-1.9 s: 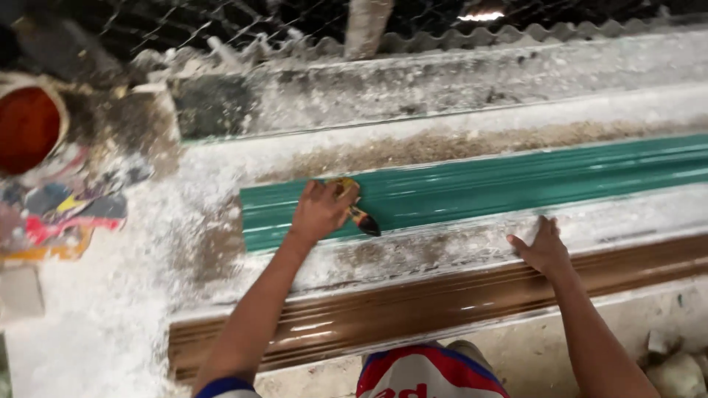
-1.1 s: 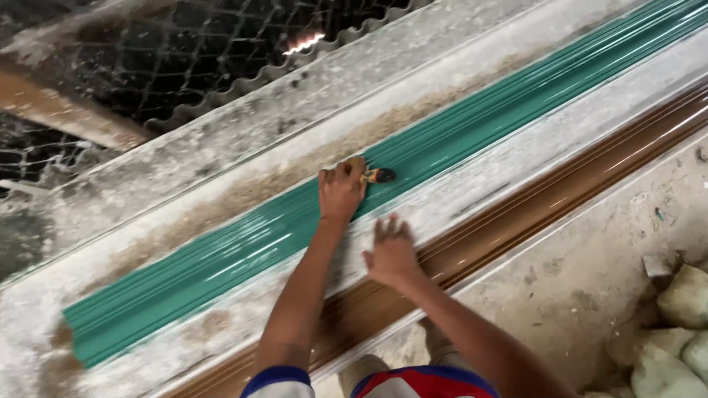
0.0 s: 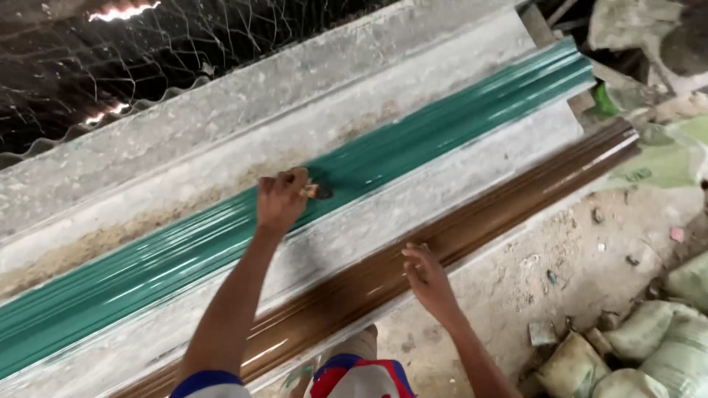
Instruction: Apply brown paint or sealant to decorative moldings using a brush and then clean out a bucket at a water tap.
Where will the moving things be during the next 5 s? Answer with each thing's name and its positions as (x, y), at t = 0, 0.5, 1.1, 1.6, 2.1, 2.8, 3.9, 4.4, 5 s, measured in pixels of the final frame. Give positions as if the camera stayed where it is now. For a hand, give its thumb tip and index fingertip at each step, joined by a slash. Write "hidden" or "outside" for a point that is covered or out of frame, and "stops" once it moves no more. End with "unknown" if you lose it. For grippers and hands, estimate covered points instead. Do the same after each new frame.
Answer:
wooden paintbrush: (306, 188) (403, 132) (592, 40) (554, 102) outside outside outside outside outside
left hand: (304, 183)/(300, 174) (402, 127)/(401, 116) (590, 37)/(583, 32) (581, 91)/(561, 100) outside outside outside outside outside
right hand: (406, 261)/(403, 248) (517, 159)/(517, 149) (552, 132)/(562, 112) (488, 148)/(481, 133) (461, 242)/(452, 236) (342, 336)/(340, 331) outside outside outside

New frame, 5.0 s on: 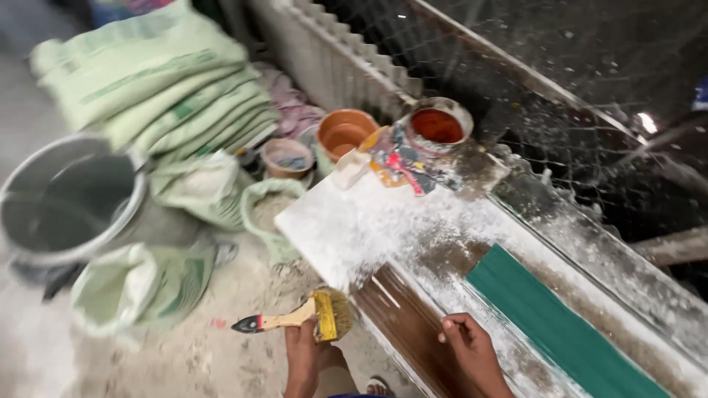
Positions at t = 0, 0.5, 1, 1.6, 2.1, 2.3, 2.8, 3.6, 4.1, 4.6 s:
wooden paintbrush: (303, 316) (400, 138) (459, 121) stops
orange plastic bucket: (348, 135) (348, 135) (348, 135) (348, 135) (352, 133) (353, 126) (309, 38) (255, 42) (361, 91) (456, 217)
left hand: (309, 316)/(308, 304) (405, 147)/(406, 144) (463, 124)/(457, 131) (322, 137)/(323, 138) (339, 152)/(336, 159) (335, 148)/(332, 149) (265, 88)/(264, 75) (194, 91)/(194, 90) (281, 88)/(274, 94) (430, 115)/(429, 118)
right hand: (448, 321)/(443, 322) (415, 231)/(443, 229) (409, 232)/(448, 231) (413, 241)/(453, 237) (416, 242)/(455, 239) (415, 239)/(455, 238) (412, 218)/(437, 219) (310, 84)/(327, 41) (397, 132)/(401, 129) (472, 251)/(455, 252)

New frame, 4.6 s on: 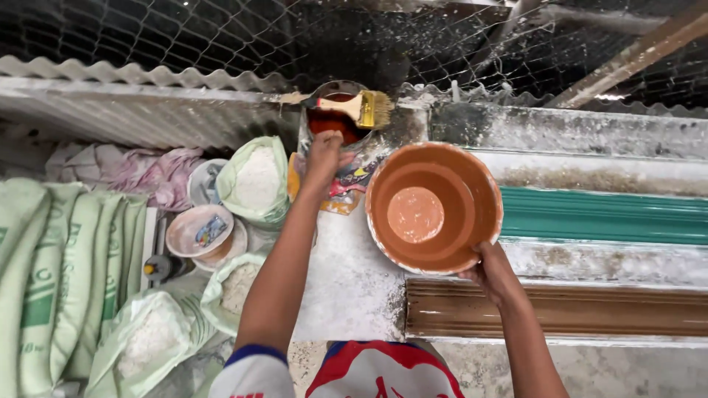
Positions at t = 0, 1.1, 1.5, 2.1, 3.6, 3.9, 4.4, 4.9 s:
wooden paintbrush: (352, 108) (341, 101) (327, 114) (270, 279) (307, 332) (303, 351) (319, 353) (339, 346)
orange plastic bucket: (434, 208) (429, 222) (429, 218) (397, 283) (308, 355) (302, 369) (311, 375) (310, 384)
left hand: (337, 132)/(334, 130) (350, 106)/(338, 102) (337, 117)/(331, 118) (266, 268)/(276, 247) (304, 345)/(317, 322) (301, 362)/(293, 335) (333, 352)/(325, 332) (332, 341)/(338, 336)
right hand: (477, 237)/(461, 244) (468, 249)/(462, 244) (466, 246)/(457, 240) (455, 292)/(457, 263) (335, 335)/(335, 289) (312, 344)/(305, 300) (311, 346)/(300, 307) (300, 359)/(284, 323)

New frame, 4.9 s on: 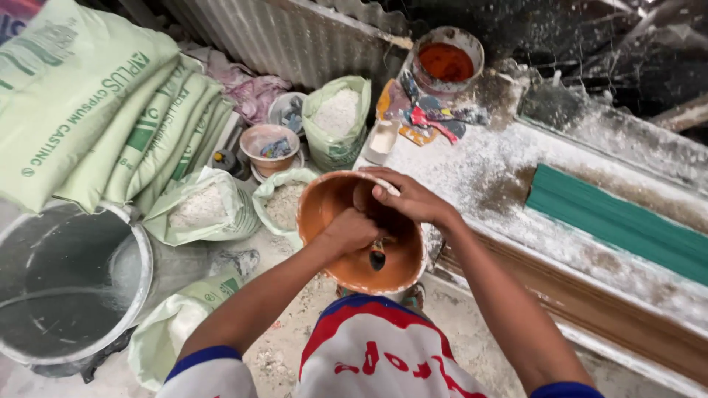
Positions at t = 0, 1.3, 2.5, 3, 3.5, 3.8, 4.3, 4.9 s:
wooden paintbrush: (376, 245) (372, 250) (380, 240) (358, 206) (369, 231) (361, 211) (323, 198) (285, 158)
orange plastic bucket: (362, 232) (354, 232) (359, 226) (355, 227) (350, 234) (351, 228) (351, 226) (375, 219)
left hand: (373, 237)/(378, 238) (384, 257)/(375, 263) (394, 255)/(387, 256) (361, 220)/(353, 220) (370, 220)/(370, 215) (353, 204)/(353, 206) (324, 201)/(330, 183) (305, 170)/(293, 165)
right hand: (372, 192)/(360, 174) (363, 185)/(359, 171) (375, 182)/(370, 168) (363, 185)/(358, 175) (348, 191)/(344, 180) (356, 183)/(355, 171) (357, 181)/(354, 171) (405, 178)/(398, 167)

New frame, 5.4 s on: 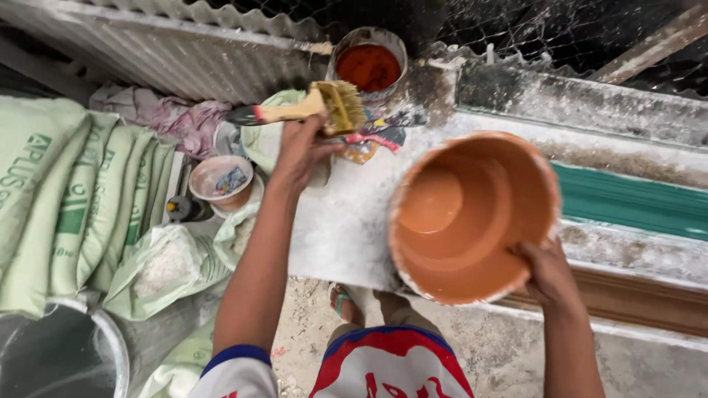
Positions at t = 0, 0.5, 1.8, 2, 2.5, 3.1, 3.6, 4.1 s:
wooden paintbrush: (308, 109) (387, 55) (385, 58) (385, 58) hidden hidden hidden hidden
orange plastic bucket: (473, 218) (560, 251) (545, 388) outside outside outside outside outside
left hand: (320, 113)/(325, 107) (380, 62)/(381, 62) (363, 172)/(356, 138) (422, 232)/(416, 201) outside outside outside outside
right hand: (515, 245)/(518, 223) (594, 298)/(602, 272) outside outside outside outside outside outside

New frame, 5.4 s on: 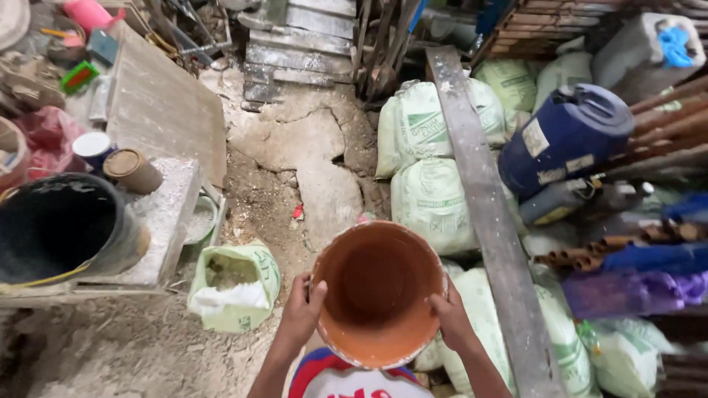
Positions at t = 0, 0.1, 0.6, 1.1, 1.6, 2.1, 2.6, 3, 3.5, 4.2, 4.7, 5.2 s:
orange plastic bucket: (378, 294) (378, 245) (390, 68) outside outside outside outside outside (234, 71) (223, 77) stops
pink water dipper: (88, 13) (88, 13) (88, 13) (88, 13) (88, 13) (88, 13) (88, 13) (88, 13) (88, 13) (98, 21) (104, 26) (176, 32)
left hand: (324, 283)/(318, 274) (322, 237)/(320, 235) (352, 56)/(346, 63) outside outside outside outside outside (256, 76)/(261, 92) (221, 72)/(221, 83) (110, 33)/(95, 25) (206, 43)/(200, 45)
right hand: (430, 299)/(431, 268) (430, 265)/(430, 258) (435, 127)/(434, 123) outside outside outside outside outside outside/(232, 6) (208, 50)/(205, 56) outside (193, 1)/(184, 3)

